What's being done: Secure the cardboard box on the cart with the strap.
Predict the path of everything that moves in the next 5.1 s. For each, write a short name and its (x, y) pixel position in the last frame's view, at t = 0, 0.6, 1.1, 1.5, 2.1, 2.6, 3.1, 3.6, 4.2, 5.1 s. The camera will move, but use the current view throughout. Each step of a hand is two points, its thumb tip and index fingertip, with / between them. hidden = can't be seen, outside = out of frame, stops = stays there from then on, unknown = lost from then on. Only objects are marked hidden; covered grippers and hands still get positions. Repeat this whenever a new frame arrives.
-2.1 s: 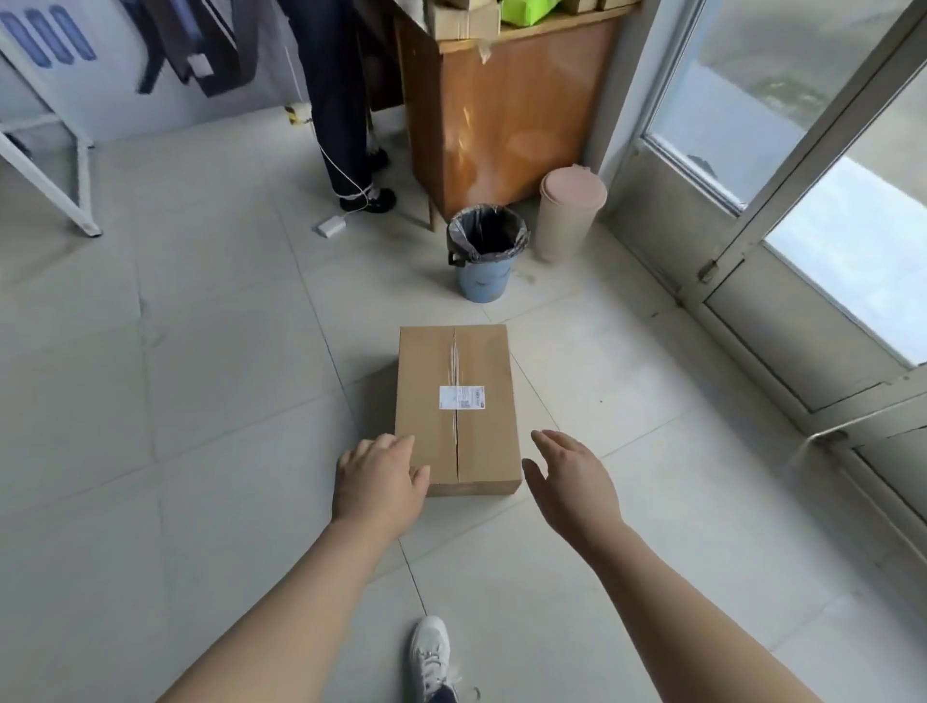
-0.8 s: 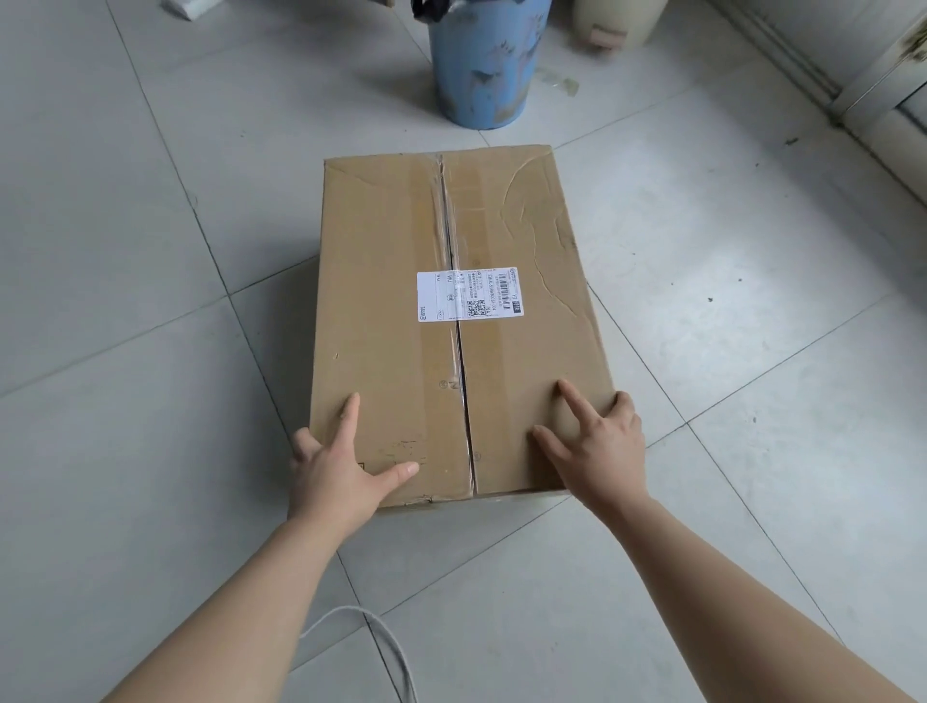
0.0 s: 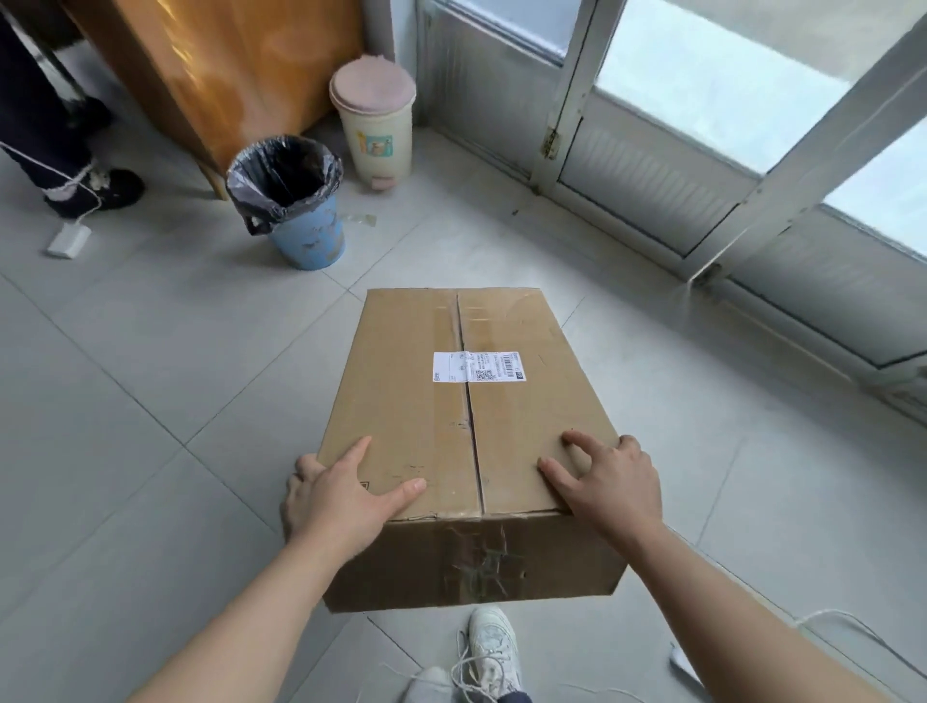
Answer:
plain cardboard box with white shipping label: (469, 409) outside hidden hidden hidden hidden hidden hidden hidden hidden
left hand: (425, 472)/(362, 428) outside unknown
right hand: (542, 454)/(562, 430) outside unknown

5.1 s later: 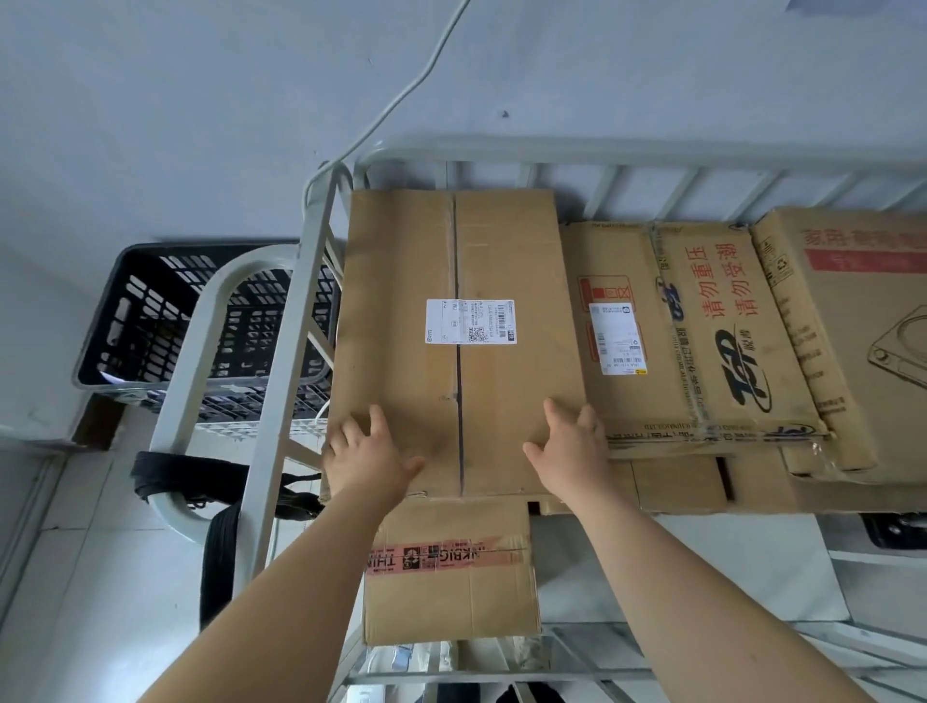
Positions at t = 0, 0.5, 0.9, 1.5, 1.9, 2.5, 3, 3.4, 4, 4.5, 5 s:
black strap with metal hooks: (219, 558) (219, 558) (219, 558) (254, 527) (234, 531) (409, 371) (599, 370) (703, 368) (756, 422) (769, 329) (838, 266)
left hand: (424, 452)/(369, 401) (431, 438)/(402, 446) (235, 543)/(217, 536) (183, 635)/(198, 621) outside (179, 625)/(187, 557) (385, 477)/(391, 435) (487, 478)/(483, 476) (763, 377)/(761, 416) (911, 373)/(925, 411) (545, 432)/(538, 446)
right hand: (528, 440)/(552, 400) (537, 405)/(551, 366) (395, 424)/(396, 370) (257, 532)/(243, 484) (185, 555)/(127, 563) (364, 488)/(327, 483) (886, 453)/(920, 429) outside outside outside outside

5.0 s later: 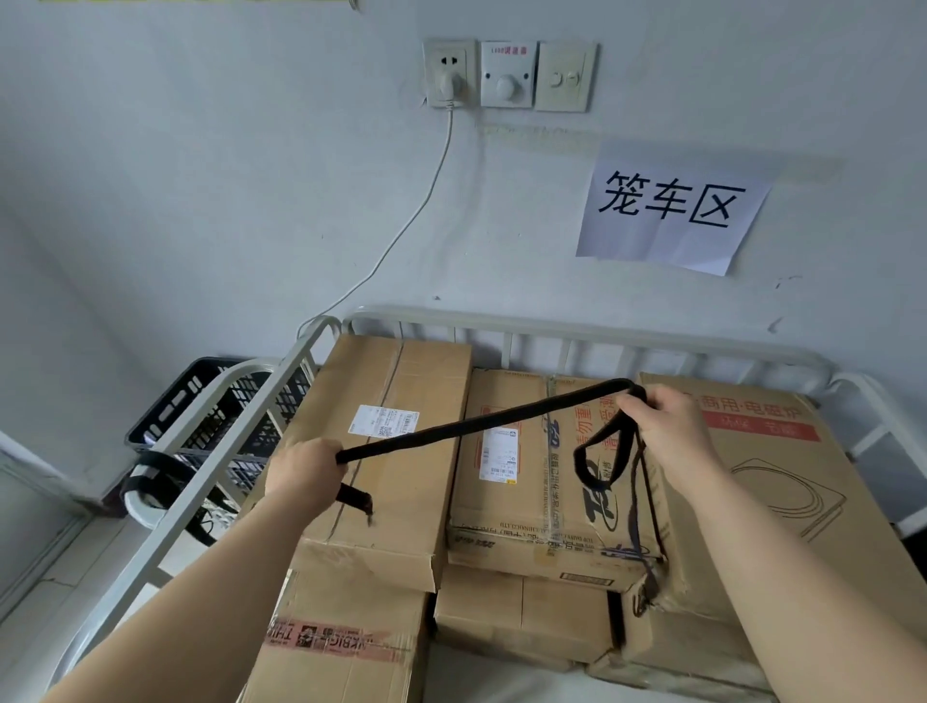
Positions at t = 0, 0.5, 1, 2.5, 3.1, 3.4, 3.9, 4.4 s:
black strap with metal hooks: (579, 397) (576, 350) (469, 359) (415, 384) (407, 389) (409, 390) (414, 392) (484, 371)
left hand: (339, 457)/(337, 468) (303, 445)/(315, 455) (351, 396)/(344, 393) (349, 355)/(348, 359) (324, 370)/(319, 379) (329, 371)/(326, 373) (327, 368)/(329, 369) (386, 363)/(395, 363)
right hand: (619, 395)/(618, 403) (608, 353)/(609, 363) (488, 355)/(482, 343) (419, 375)/(420, 373) (409, 381)/(411, 381) (412, 383)/(414, 383) (417, 385)/(419, 384) (500, 397)/(496, 390)

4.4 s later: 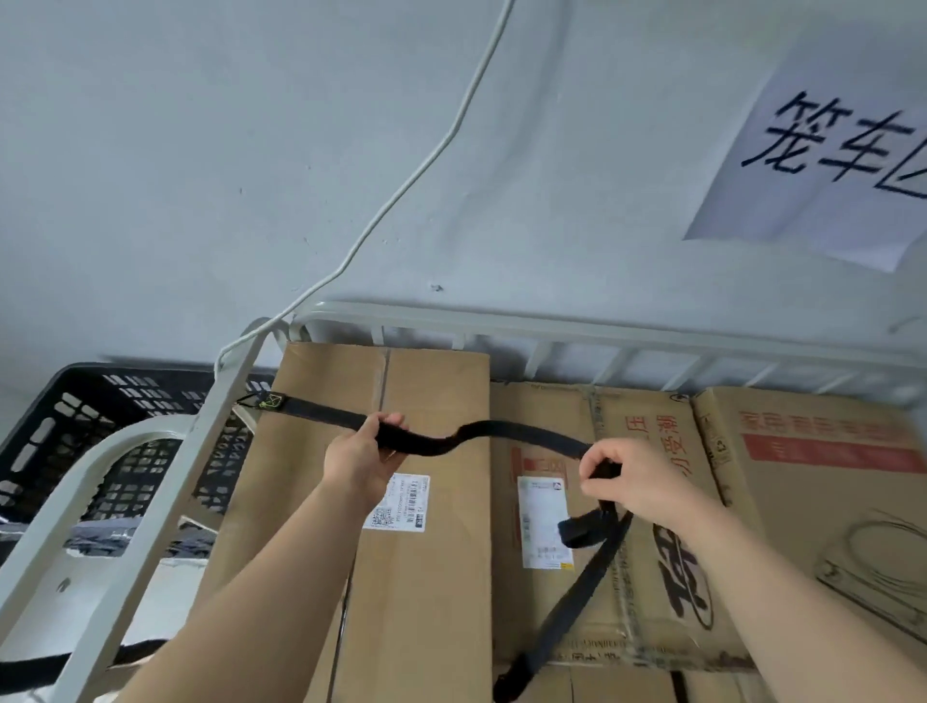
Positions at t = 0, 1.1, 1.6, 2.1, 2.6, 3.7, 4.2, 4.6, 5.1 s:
black strap with metal hooks: (550, 441) outside outside outside outside outside outside outside outside
left hand: (380, 418)/(394, 420) outside outside outside outside outside outside outside outside
right hand: (584, 490)/(579, 481) outside outside outside outside outside outside outside outside

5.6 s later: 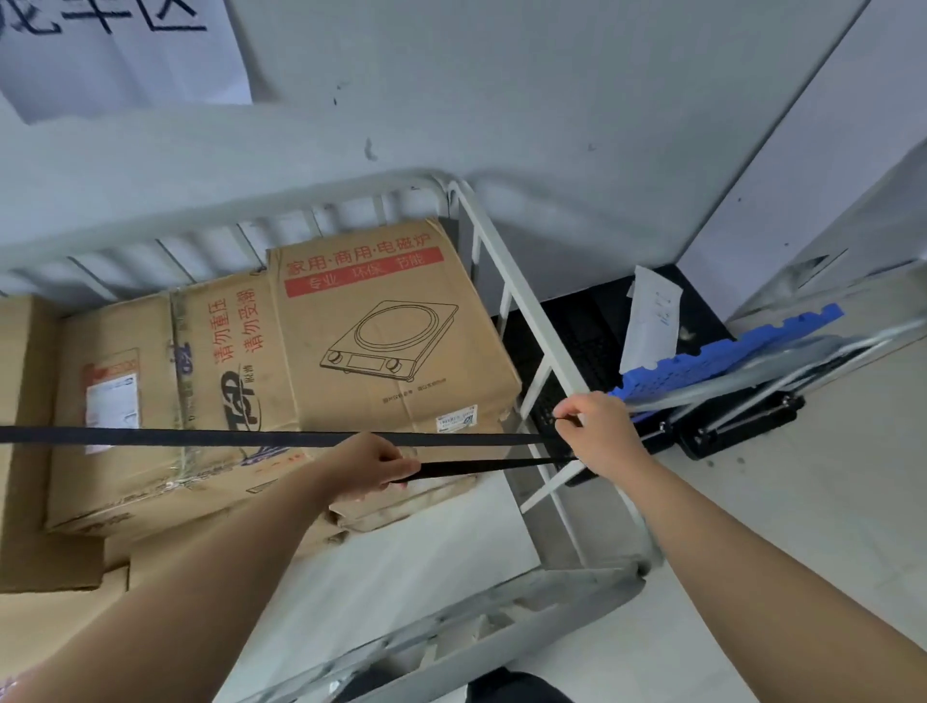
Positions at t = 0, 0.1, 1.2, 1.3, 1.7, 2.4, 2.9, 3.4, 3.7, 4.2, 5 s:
black strap with metal hooks: (290, 438) (260, 435) (291, 412) (281, 411) (272, 410) (271, 408) (171, 397) stops
left hand: (420, 460)/(401, 489) (377, 469)/(364, 498) outside/(128, 699) outside outside outside outside outside outside unknown
right hand: (560, 418)/(550, 418) (495, 434)/(487, 434) (179, 655)/(191, 652) (189, 663)/(200, 663) outside outside (180, 664)/(202, 666) outside outside outside outside

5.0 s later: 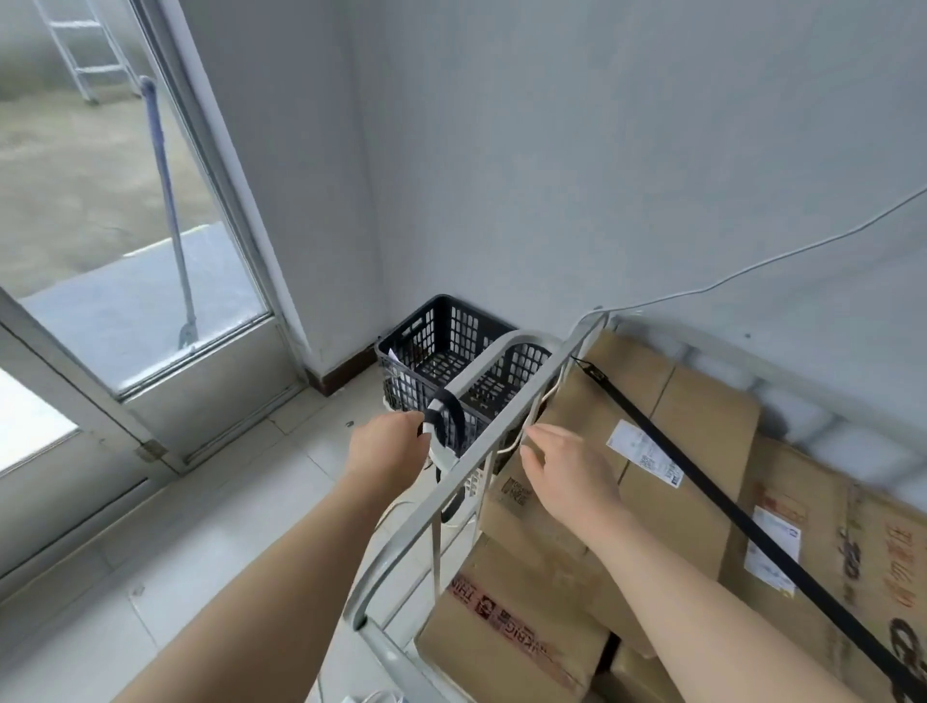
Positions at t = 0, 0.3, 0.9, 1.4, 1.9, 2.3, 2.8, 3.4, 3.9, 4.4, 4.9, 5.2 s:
black strap with metal hooks: (449, 413) (452, 416) (453, 435) (530, 402) (803, 507) (902, 586) (703, 512) (520, 463) (525, 440) (683, 451) (847, 516) (883, 540)
left hand: (422, 426)/(417, 424) (436, 390)/(436, 374) (458, 396)/(454, 394) (513, 371)/(505, 374) (662, 474)/(625, 475) (669, 555)/(671, 557) (547, 489)/(548, 476) (434, 417)/(426, 405) (428, 401)/(423, 411) (506, 378)/(490, 370) (581, 485)/(579, 490) (625, 489)/(630, 511)
right hand: (528, 438)/(524, 425) (516, 402)/(516, 397) (509, 406)/(513, 388) (532, 406)/(537, 401) outside outside (816, 524)/(804, 514) (547, 442)/(548, 437) (549, 435)/(552, 442) (737, 459)/(730, 462) outside outside

